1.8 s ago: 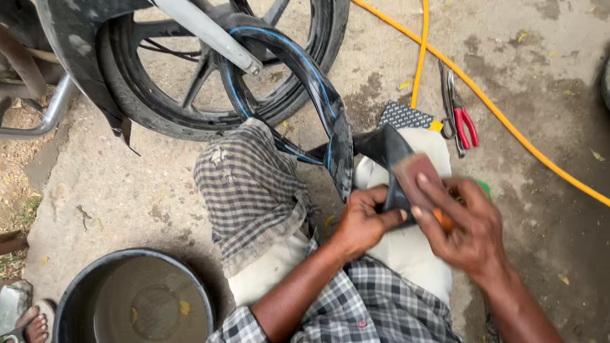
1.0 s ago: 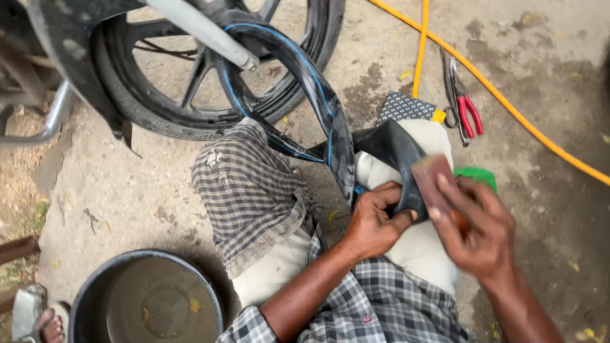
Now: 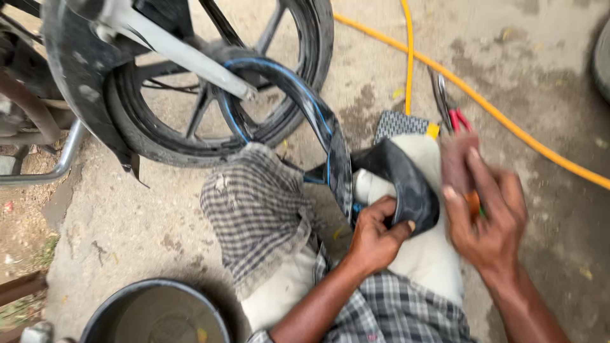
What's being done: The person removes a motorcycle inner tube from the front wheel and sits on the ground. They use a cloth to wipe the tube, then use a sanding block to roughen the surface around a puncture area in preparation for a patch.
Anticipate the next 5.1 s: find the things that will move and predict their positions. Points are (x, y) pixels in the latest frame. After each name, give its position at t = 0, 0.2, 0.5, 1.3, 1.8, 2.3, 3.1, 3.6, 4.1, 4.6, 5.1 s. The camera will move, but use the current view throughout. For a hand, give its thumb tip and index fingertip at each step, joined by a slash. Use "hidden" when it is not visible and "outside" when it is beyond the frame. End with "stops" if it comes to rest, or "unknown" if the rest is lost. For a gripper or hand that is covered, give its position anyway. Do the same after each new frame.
black inner tube with blue stripe: (339, 162) (340, 159) (344, 167) (347, 168) (342, 168) (338, 162) (338, 162) (344, 169) (344, 181) (346, 179) (344, 171)
wooden sanding block with red-brown sandpaper: (462, 178) (448, 230) (455, 250) (458, 263) (447, 250) (453, 204) (447, 209) (460, 183) (479, 203) (465, 242) (446, 253)
left hand: (411, 226)/(411, 218) (413, 229)/(416, 220) (419, 235)/(422, 224) (420, 240)/(425, 231) (415, 238)/(425, 225) (416, 238)/(417, 231) (415, 234)/(417, 226) (415, 241)/(421, 231) (418, 242)/(424, 232) (418, 245)/(425, 234) (415, 252)/(422, 240)
right hand: (447, 189)/(468, 155) (435, 232)/(449, 203) (451, 239)/(472, 206) (452, 245)/(477, 214) (433, 245)/(452, 217) (439, 208)/(456, 179) (438, 218)/(456, 189) (449, 206)/(469, 177) (458, 216)/(486, 185) (448, 241)/(474, 210) (435, 249)/(456, 218)

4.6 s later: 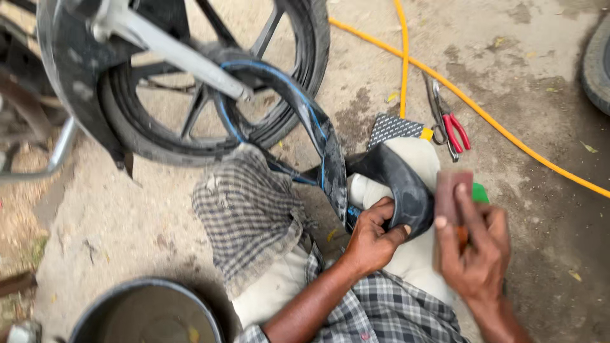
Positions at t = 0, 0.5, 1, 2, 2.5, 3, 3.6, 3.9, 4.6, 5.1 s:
black inner tube with blue stripe: (333, 167) (331, 158) (332, 166) (310, 146) (305, 150) (313, 152) (317, 155) (310, 144) (303, 149) (306, 150)
wooden sanding block with red-brown sandpaper: (453, 214) (435, 228) (442, 216) (420, 172) (417, 184) (401, 173) (423, 169) (390, 150) (405, 173) (391, 151)
left hand: (408, 224)/(414, 212) (407, 231)/(412, 219) (405, 229)/(411, 215) (364, 222)/(369, 198) (371, 208)/(373, 194) (383, 210)/(383, 203) (388, 210)/(388, 199) (383, 205)/(385, 192) (378, 205)/(380, 192) (386, 212)/(387, 196)
right hand: (437, 216)/(458, 182) (424, 225)/(441, 193) (422, 212)/(439, 177) (433, 177)/(419, 135) (412, 195)/(420, 156) (392, 193)/(395, 158) (411, 176)/(419, 144) (394, 183)/(396, 155) (401, 187)/(402, 157) (394, 180)/(392, 150)

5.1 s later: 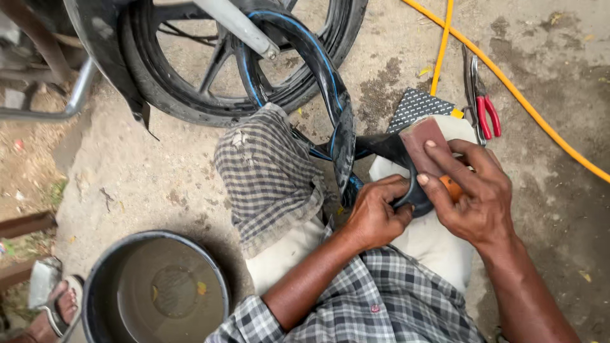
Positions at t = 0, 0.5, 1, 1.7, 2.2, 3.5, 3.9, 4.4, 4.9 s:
black inner tube with blue stripe: (343, 141) (354, 156) (356, 148) (354, 153) (349, 148) (349, 151) (351, 147) (355, 142) (353, 149)
wooden sanding block with red-brown sandpaper: (434, 160) (470, 197) (449, 225) (456, 213) (455, 209) (477, 185) (485, 178) (461, 225) (462, 213)
left hand: (413, 221)/(418, 205) (415, 221)/(424, 204) (411, 224)/(417, 213) (403, 227)/(412, 200) (414, 224)/(418, 211) (421, 213)/(427, 198) (420, 210)/(426, 197) (419, 214)/(425, 203) (421, 220)/(426, 212)
right hand: (430, 190)/(436, 160) (458, 206)/(474, 177) (436, 221)/(450, 190) (474, 213)/(458, 189) (451, 236)/(469, 208) (466, 191)/(483, 160) (469, 180)/(485, 152) (454, 221)/(469, 195) (453, 220)/(468, 193)

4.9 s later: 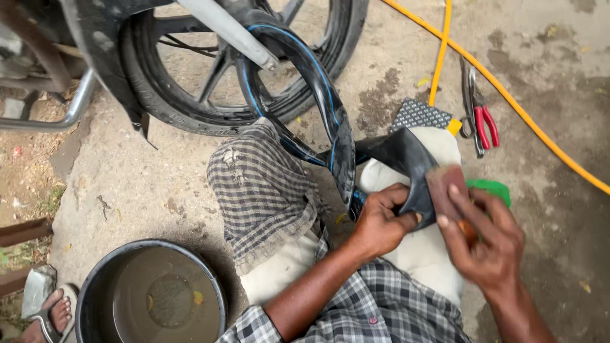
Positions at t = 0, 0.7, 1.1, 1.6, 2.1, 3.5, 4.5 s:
wooden sanding block with red-brown sandpaper: (452, 208) (457, 234) (471, 232) (450, 229) (446, 185) (472, 186) (461, 236)
right hand: (444, 216)/(456, 188) (445, 223)/(471, 190) (456, 225)/(487, 192) (436, 222)/(459, 189) (434, 194)/(453, 162) (457, 191)/(483, 160) (451, 250)/(475, 224)

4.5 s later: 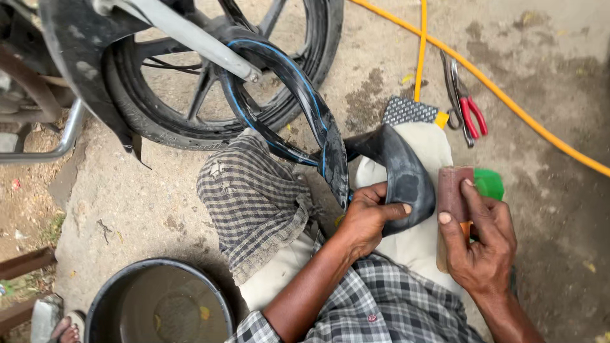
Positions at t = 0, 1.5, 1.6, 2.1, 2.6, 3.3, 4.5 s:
wooden sanding block with red-brown sandpaper: (455, 213) (448, 203) (460, 158) (454, 216) (444, 226) (474, 171) (481, 191)
left hand: (407, 212)/(411, 194) (411, 219)/(419, 207) (415, 218)/(423, 203) (417, 221)/(421, 203) (417, 212)/(429, 193) (418, 214)/(432, 196) (423, 219)/(438, 201)
right hand: (447, 228)/(467, 201) (427, 199)/(439, 164) (439, 166)/(466, 128) (440, 224)/(463, 194) (440, 210)/(461, 175) (456, 179)/(481, 147) (460, 193)/(485, 161)

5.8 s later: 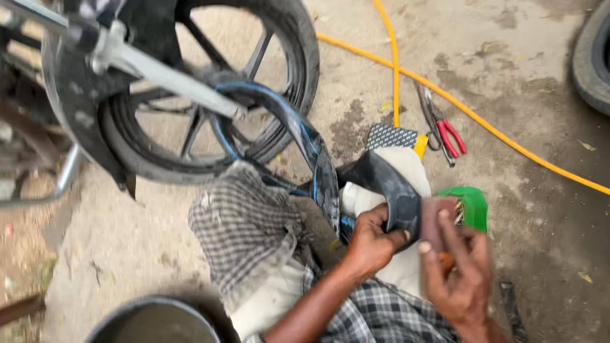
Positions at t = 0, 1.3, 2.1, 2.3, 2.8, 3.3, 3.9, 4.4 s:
black inner tube with blue stripe: (325, 177) (332, 180) (330, 178) (330, 180) (325, 173) (328, 173) (332, 178) (334, 188)
wooden sanding block with red-brown sandpaper: (437, 241) (440, 248) (440, 240) (465, 193) (448, 227) (437, 241) (446, 176) (464, 211)
left hand: (408, 228)/(414, 213) (409, 241)/(416, 229) (410, 238)/(417, 222) (412, 236)/(423, 220) (406, 230)/(416, 209) (408, 234)/(419, 219) (411, 243)/(419, 224) (412, 249)/(417, 236)
right hand: (433, 219)/(453, 186) (433, 247)/(454, 217) (424, 235)/(442, 204) (450, 202)/(476, 170) (436, 221)/(457, 189) (421, 231)/(436, 199) (435, 197)/(454, 165) (450, 218)/(475, 188)

